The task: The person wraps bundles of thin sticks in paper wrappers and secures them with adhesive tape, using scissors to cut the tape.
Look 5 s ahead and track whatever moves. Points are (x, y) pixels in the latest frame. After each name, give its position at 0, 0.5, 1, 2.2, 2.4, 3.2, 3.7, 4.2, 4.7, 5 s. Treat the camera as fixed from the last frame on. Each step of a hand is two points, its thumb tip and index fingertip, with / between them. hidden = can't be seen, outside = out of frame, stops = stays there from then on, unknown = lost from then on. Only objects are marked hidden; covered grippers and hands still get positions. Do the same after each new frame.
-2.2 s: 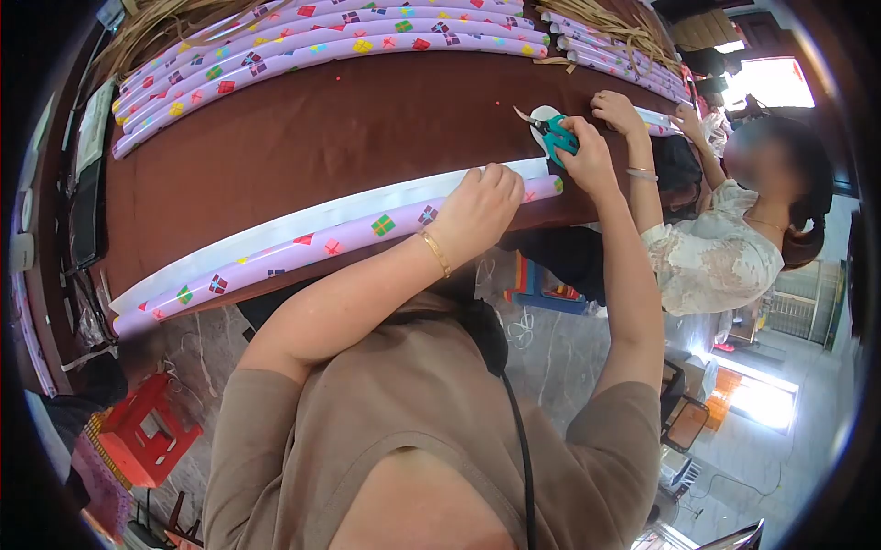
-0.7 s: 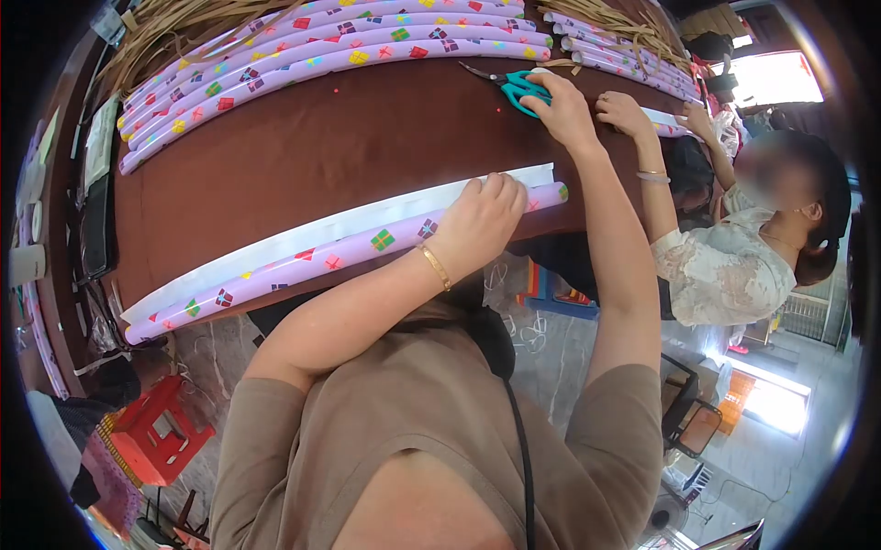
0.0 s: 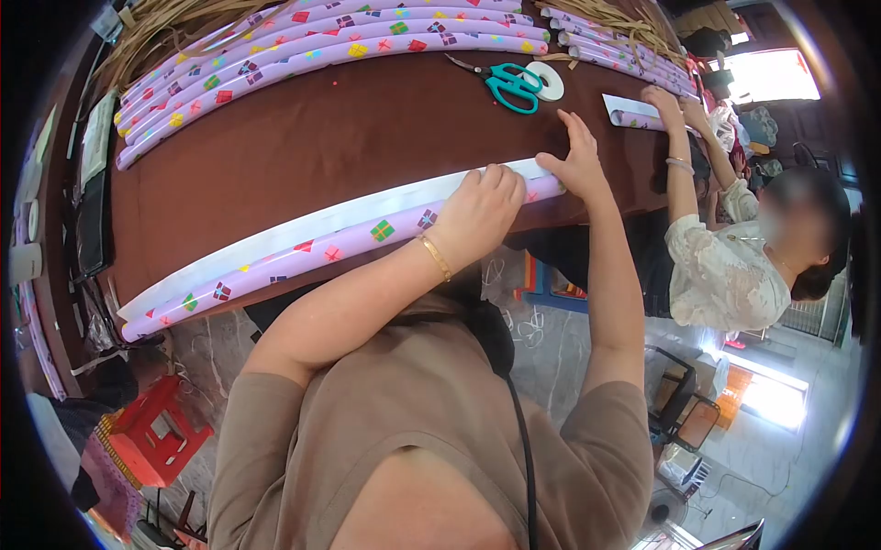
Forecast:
purple gift-print paper roll: (325, 245) (311, 249) (401, 200) (368, 210) (367, 210) (288, 239) (259, 258) (252, 261) (252, 264) (237, 272)
white tape backing strip: hidden hidden hidden hidden hidden hidden hidden hidden (185, 238) (205, 204)
left hand: (507, 202)/(510, 178) (511, 213)/(508, 197) (332, 252)/(335, 227) (292, 256)/(260, 223) (293, 257)/(260, 229) (170, 257)/(143, 238) (170, 257)/(151, 223) (175, 260)/(154, 224) (172, 261)/(150, 224) (171, 263)/(151, 252)
right hand: (541, 156)/(560, 112) (535, 205)/(526, 175) (595, 185)/(590, 163) (584, 159)/(586, 158) (584, 160)/(586, 159) (170, 217)/(163, 203) (163, 241)/(157, 240) (175, 253)/(175, 251) (170, 246)/(173, 242) (177, 200)/(184, 194)

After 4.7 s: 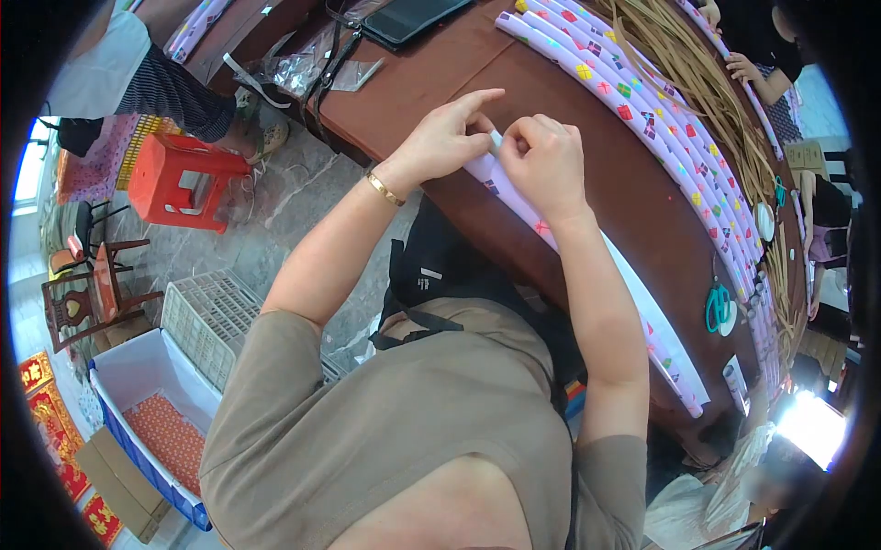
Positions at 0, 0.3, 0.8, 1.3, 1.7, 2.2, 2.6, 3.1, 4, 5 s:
purple gift-print paper roll: (551, 236) (571, 243) (625, 289) (614, 277) (624, 289) (606, 272) (625, 292) (599, 265) (589, 267) (607, 282)
white tape backing strip: (497, 139) (541, 146) (670, 299) (691, 318) (698, 313) (670, 430) (693, 428) (657, 432) hidden hidden
left hand: (490, 143)/(500, 96) (518, 157)/(520, 129) (548, 218)/(555, 204) (580, 265)/(601, 252) (592, 280)/(619, 268) (547, 225)/(583, 215) (592, 278)/(629, 274) (549, 224)/(586, 218) (673, 322)/(684, 312) (668, 340)/(665, 333)
right hand: (509, 136)/(514, 139) (556, 127)/(556, 128) (724, 334)/(722, 336) (708, 364)/(712, 360) (661, 314)/(666, 318) (680, 456)/(676, 462) (677, 368)/(682, 371) (656, 451)/(652, 455) (684, 366)/(678, 367) (686, 365)/(681, 365)

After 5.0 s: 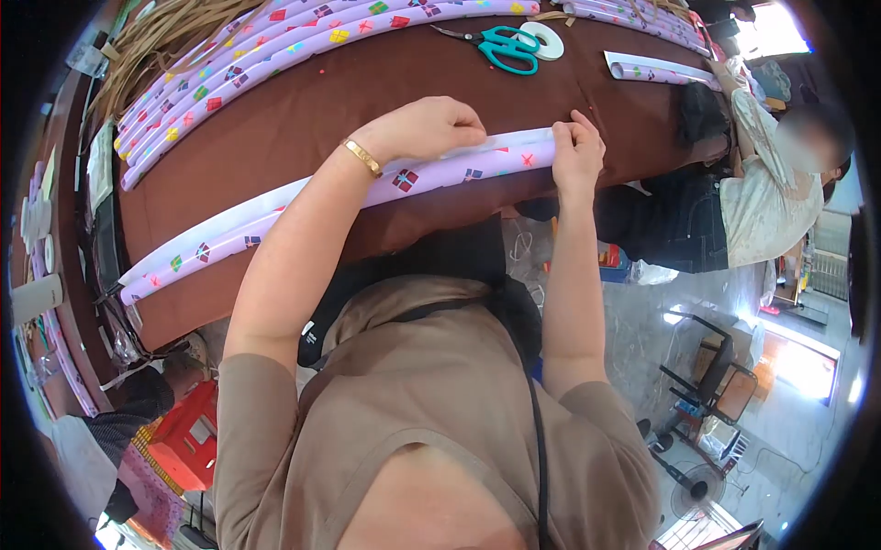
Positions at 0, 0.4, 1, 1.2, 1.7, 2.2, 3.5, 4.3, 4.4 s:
purple gift-print paper roll: (372, 186) (313, 201) (317, 203) (314, 203) (376, 184) (301, 211) (294, 215) (284, 220) (282, 220)
left hand: (474, 146)/(474, 142) (520, 135)/(521, 129) (534, 129)/(542, 123) (528, 131)/(539, 130) (493, 144)/(499, 142) (369, 177)/(392, 166) (351, 178)/(371, 170) (300, 198)/(313, 190) (298, 198)/(309, 193)

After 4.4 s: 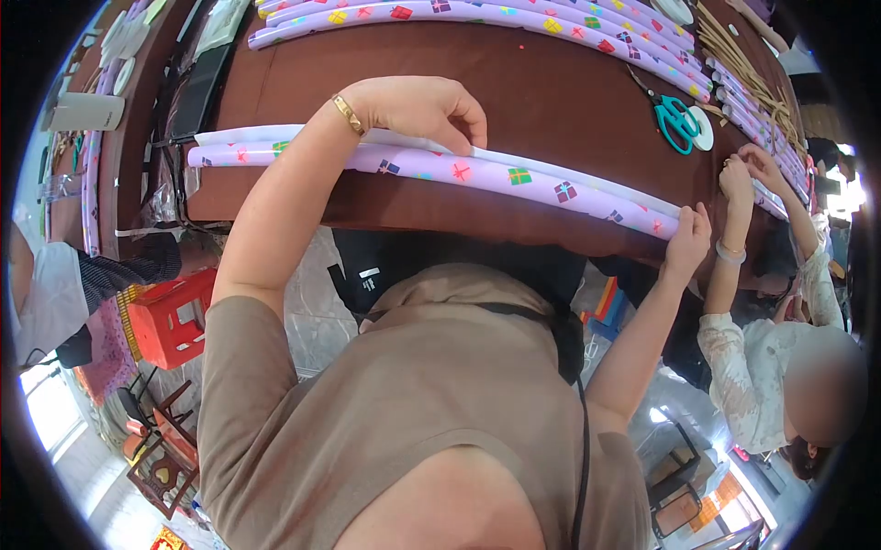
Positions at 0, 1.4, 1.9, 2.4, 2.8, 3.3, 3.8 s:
purple gift-print paper roll: (413, 161) (426, 153) (430, 154) (436, 150) stops
left hand: (464, 153)/(473, 153) (349, 135)/(358, 132) (340, 136)/(350, 133) (297, 133)/(308, 128) (249, 131)/(259, 126) (273, 123)/(278, 124) (276, 120)/(281, 121)
right hand: (685, 207)/(682, 208) (694, 211)/(688, 212) (695, 210)/(690, 211) (696, 210)/(705, 207) stops

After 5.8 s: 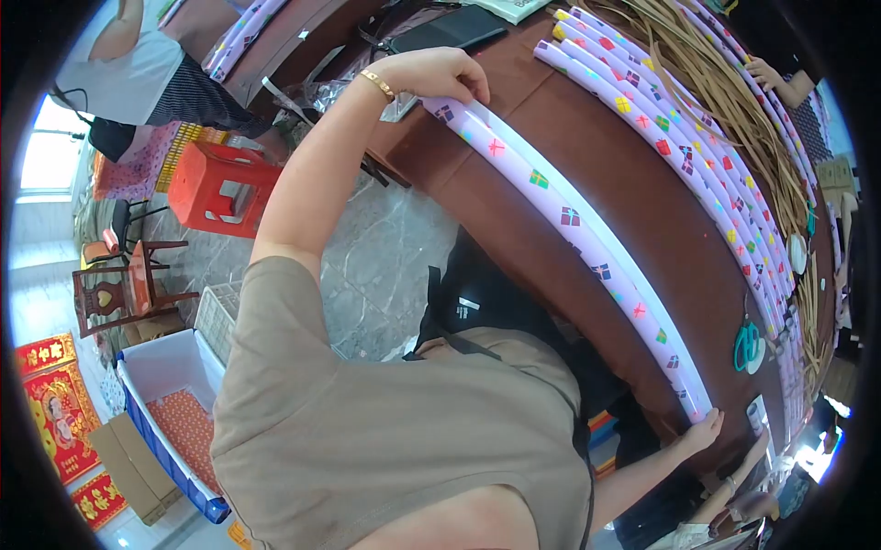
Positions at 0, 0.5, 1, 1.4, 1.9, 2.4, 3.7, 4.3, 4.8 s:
purple gift-print paper roll: (603, 261) (610, 269) (610, 302) (601, 298) (622, 301) (618, 296) (628, 305) (619, 300) (613, 297)
long tan strip: hidden hidden hidden hidden hidden hidden (583, 321) (583, 340) (579, 332)
left hand: (467, 104)/(475, 102) (453, 65)/(466, 54) (550, 252)/(544, 218) (547, 256)/(548, 219) (561, 259)/(558, 222) (566, 256)/(556, 222) (597, 268)/(619, 251) (593, 273)/(619, 243) (553, 246)/(542, 216)
right hand: (716, 409)/(720, 409) (719, 416)/(720, 418) (722, 425)/(722, 428) (730, 427)/(731, 425) (779, 363)/(785, 357) (736, 133)/(748, 126) (636, 369)/(629, 355) (620, 155)/(608, 155) (633, 204)/(626, 211)

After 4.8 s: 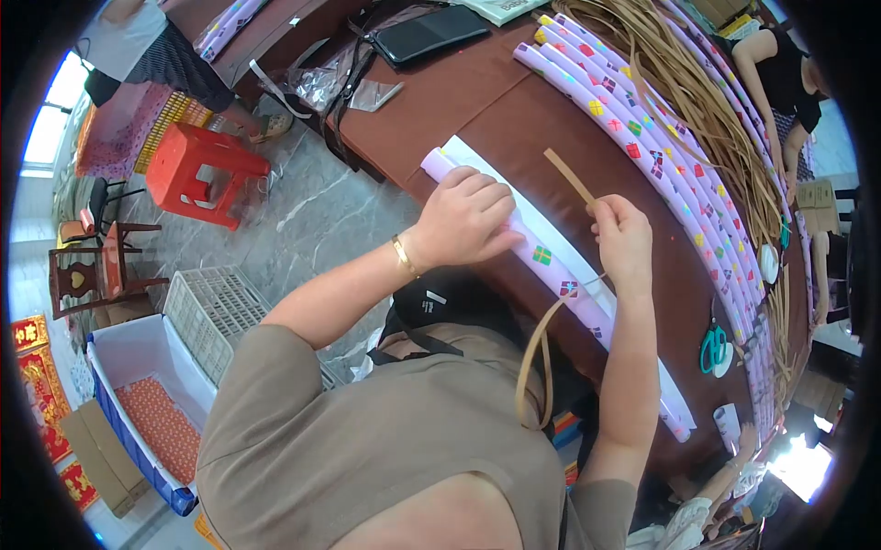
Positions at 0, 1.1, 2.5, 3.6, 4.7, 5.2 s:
purple gift-print paper roll: (575, 290) (554, 278) (533, 262) (525, 257) (526, 259) (533, 254)
long tan strip: (541, 324) (513, 304) (487, 293) (509, 313) (517, 320) (554, 330)
left hand: (518, 238)/(508, 208) (481, 212)/(463, 169) (476, 214)/(462, 175) (475, 206)/(460, 172) stops
right hand: (600, 202)/(593, 209) (526, 181)/(524, 186) (495, 175)/(498, 179) (486, 162)/(472, 149) (486, 171)/(477, 160) (527, 215)/(524, 195)

